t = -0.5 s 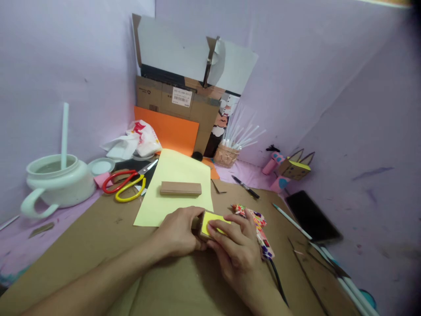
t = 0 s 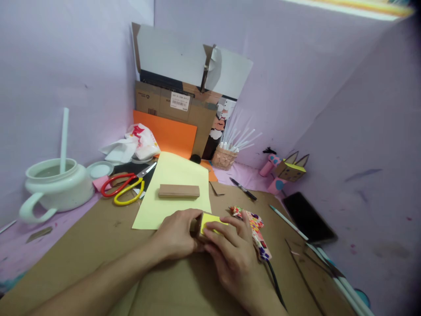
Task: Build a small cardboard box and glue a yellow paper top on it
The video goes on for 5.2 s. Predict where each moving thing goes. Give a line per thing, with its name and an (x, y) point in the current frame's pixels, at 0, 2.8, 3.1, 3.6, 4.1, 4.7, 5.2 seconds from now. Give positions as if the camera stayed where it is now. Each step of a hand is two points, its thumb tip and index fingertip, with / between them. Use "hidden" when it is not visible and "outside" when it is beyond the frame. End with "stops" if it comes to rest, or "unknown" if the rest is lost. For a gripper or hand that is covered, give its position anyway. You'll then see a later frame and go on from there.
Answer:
small cardboard box with yellow top: (207, 226) (241, 189) stops
long folded cardboard bar: (179, 190) (178, 188) (179, 189) (180, 189) (153, 163) (157, 169) (152, 165)
yellow paper sheet: (176, 182) (176, 182) (176, 182) (176, 182) (173, 190) (168, 200) (189, 165)
colorful patterned glue gun: (254, 226) (249, 223) (277, 221) (267, 195) (265, 198) stops
left hand: (204, 247)/(205, 230) (169, 194)/(175, 184) (170, 191)/(173, 184) (169, 192)/(172, 184) (151, 170)/(148, 166) (153, 177)/(151, 172) (146, 175)/(145, 168)
right hand: (216, 239)/(208, 232) (251, 238)/(260, 229) (281, 233)/(280, 233) (267, 198)/(273, 200) (208, 193)/(213, 190) (189, 190)/(202, 184) (212, 157)/(211, 151)

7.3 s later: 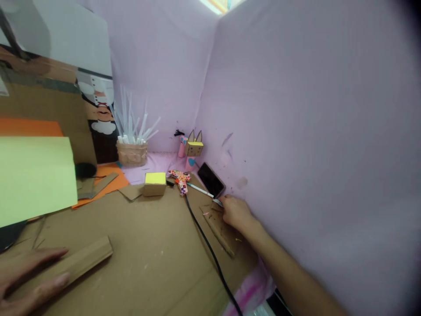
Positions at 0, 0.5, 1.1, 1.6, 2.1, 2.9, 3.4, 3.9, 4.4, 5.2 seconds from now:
long folded cardboard bar: hidden (79, 256) (29, 246) stops
flat rectangular cardboard strip: (132, 191) (132, 191) (132, 191) (128, 196) (122, 200) (119, 227) (113, 227) (109, 264) (121, 265) (126, 242)
small triangular cardboard piece: hidden (223, 204) (111, 267) (75, 245) (65, 246) (70, 244) (65, 253) (50, 250) (52, 255) (79, 271)
right hand: (228, 211)/(221, 206) (232, 206)/(228, 208) (108, 267)/(114, 262) (115, 198)/(119, 191) (119, 209)/(124, 205) (96, 243)/(108, 240) (102, 239)/(107, 247) (118, 240)/(93, 254) (95, 260)/(92, 265) (125, 246)/(126, 250)

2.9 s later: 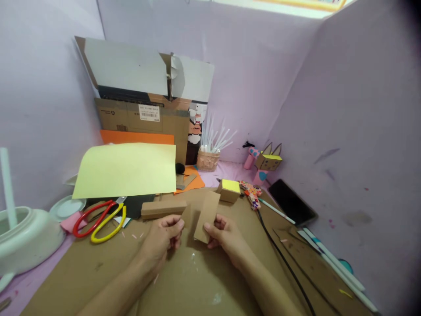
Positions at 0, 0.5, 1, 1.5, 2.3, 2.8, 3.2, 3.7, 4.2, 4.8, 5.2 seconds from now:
flat rectangular cardboard strip: (207, 217) (203, 215) (205, 244) (214, 249) (209, 232) (192, 251) (191, 253) (188, 241) (178, 230) (189, 241) (201, 254)
small triangular cardboard piece: (186, 217) (185, 222) (179, 216) (181, 219) (195, 238) (193, 239) (193, 242) outside outside (206, 252) (208, 237)
left hand: (188, 219)/(183, 228) (185, 219)/(180, 233) (178, 214)/(177, 222) (179, 216)/(178, 225) (193, 232)/(193, 246) (192, 234)/(192, 244) (192, 235)/(188, 243) (190, 233)/(186, 219) (183, 224)/(178, 211) (193, 236)/(191, 231) (204, 256)/(204, 250)
right hand: (202, 223)/(203, 224) (205, 221)/(205, 229) (217, 227)/(205, 231) (206, 235)/(203, 238) (215, 235)/(216, 238) (207, 223)/(203, 231) (201, 225)/(197, 232) (202, 223)/(202, 235) outside (212, 241)/(208, 251) (214, 240)/(213, 244)

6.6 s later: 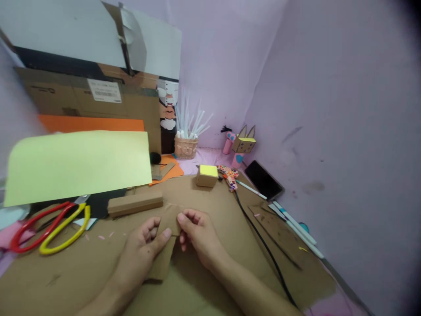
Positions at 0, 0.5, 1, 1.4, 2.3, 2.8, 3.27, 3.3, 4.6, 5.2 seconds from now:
flat rectangular cardboard strip: (164, 245) (164, 247) (163, 256) (165, 258) (166, 260) (165, 261) (163, 262) (163, 262) (160, 256) (162, 253)
small triangular cardboard piece: (173, 224) (170, 226) (166, 234) (167, 237) (168, 239) (167, 241) (166, 245) (166, 245) (162, 236) (162, 237)
left hand: (176, 228)/(173, 225) (175, 226)/(174, 232) (174, 228)/(171, 236) (175, 228)/(174, 233) (174, 226)/(171, 234) (172, 228)/(168, 237) (171, 231)/(169, 236) (171, 231)/(169, 235) (171, 225)/(169, 223) (171, 225)/(171, 222)
right hand: (175, 215)/(179, 226) (172, 218)/(176, 228) (169, 227)/(173, 236) (171, 221)/(172, 228) (171, 222)/(174, 227) (170, 224)/(175, 232) (170, 226)/(173, 231) (169, 226)/(173, 231) (164, 240)/(174, 234) (164, 241)/(173, 233)

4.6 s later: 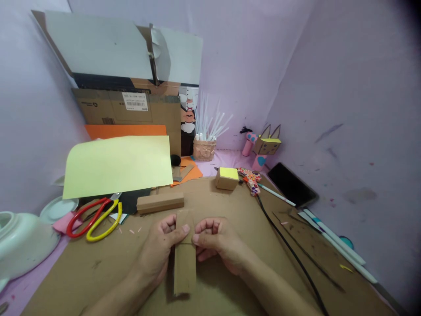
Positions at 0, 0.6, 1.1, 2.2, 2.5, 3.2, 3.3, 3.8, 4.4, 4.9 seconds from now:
flat rectangular cardboard strip: (185, 254) (186, 252) (182, 240) (187, 225) (186, 212) (194, 231) (197, 230) (196, 209) (190, 215) (199, 208)
small triangular cardboard piece: (187, 235) (187, 236) (180, 224) (189, 233) (186, 224) (179, 224) (182, 229) (184, 224) (191, 233) (195, 228)
left hand: (195, 225)/(192, 223) (194, 225)/(193, 222) (186, 217)/(183, 215) (194, 223)/(190, 223) (194, 227)/(189, 244) (187, 229)/(181, 237) (191, 231)/(186, 239) (187, 220)/(182, 235) (187, 228)/(184, 239) (194, 222)/(187, 233)
right hand: (189, 239)/(197, 234) (188, 240)/(196, 233) (186, 248)/(192, 244) (195, 236)/(190, 233) (207, 221)/(195, 213) (212, 214)/(204, 199) (210, 211)/(209, 192) (198, 220)/(200, 226) (192, 227)/(197, 227) (196, 221)/(202, 224)

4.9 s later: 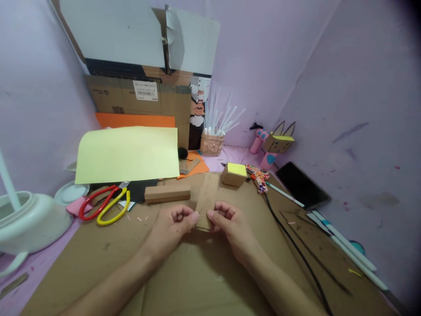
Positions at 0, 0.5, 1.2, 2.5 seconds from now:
flat rectangular cardboard strip: (207, 201) (202, 201) (203, 203) (199, 209)
small triangular cardboard piece: (203, 219) (201, 221) (202, 224) (199, 229)
left hand: (202, 214)/(194, 224) (205, 217)/(191, 231) (204, 224)/(193, 228) (205, 227)/(191, 232)
right hand: (204, 213)/(210, 216) (201, 216)/(209, 211) (203, 219)/(212, 213) (200, 226)/(208, 227)

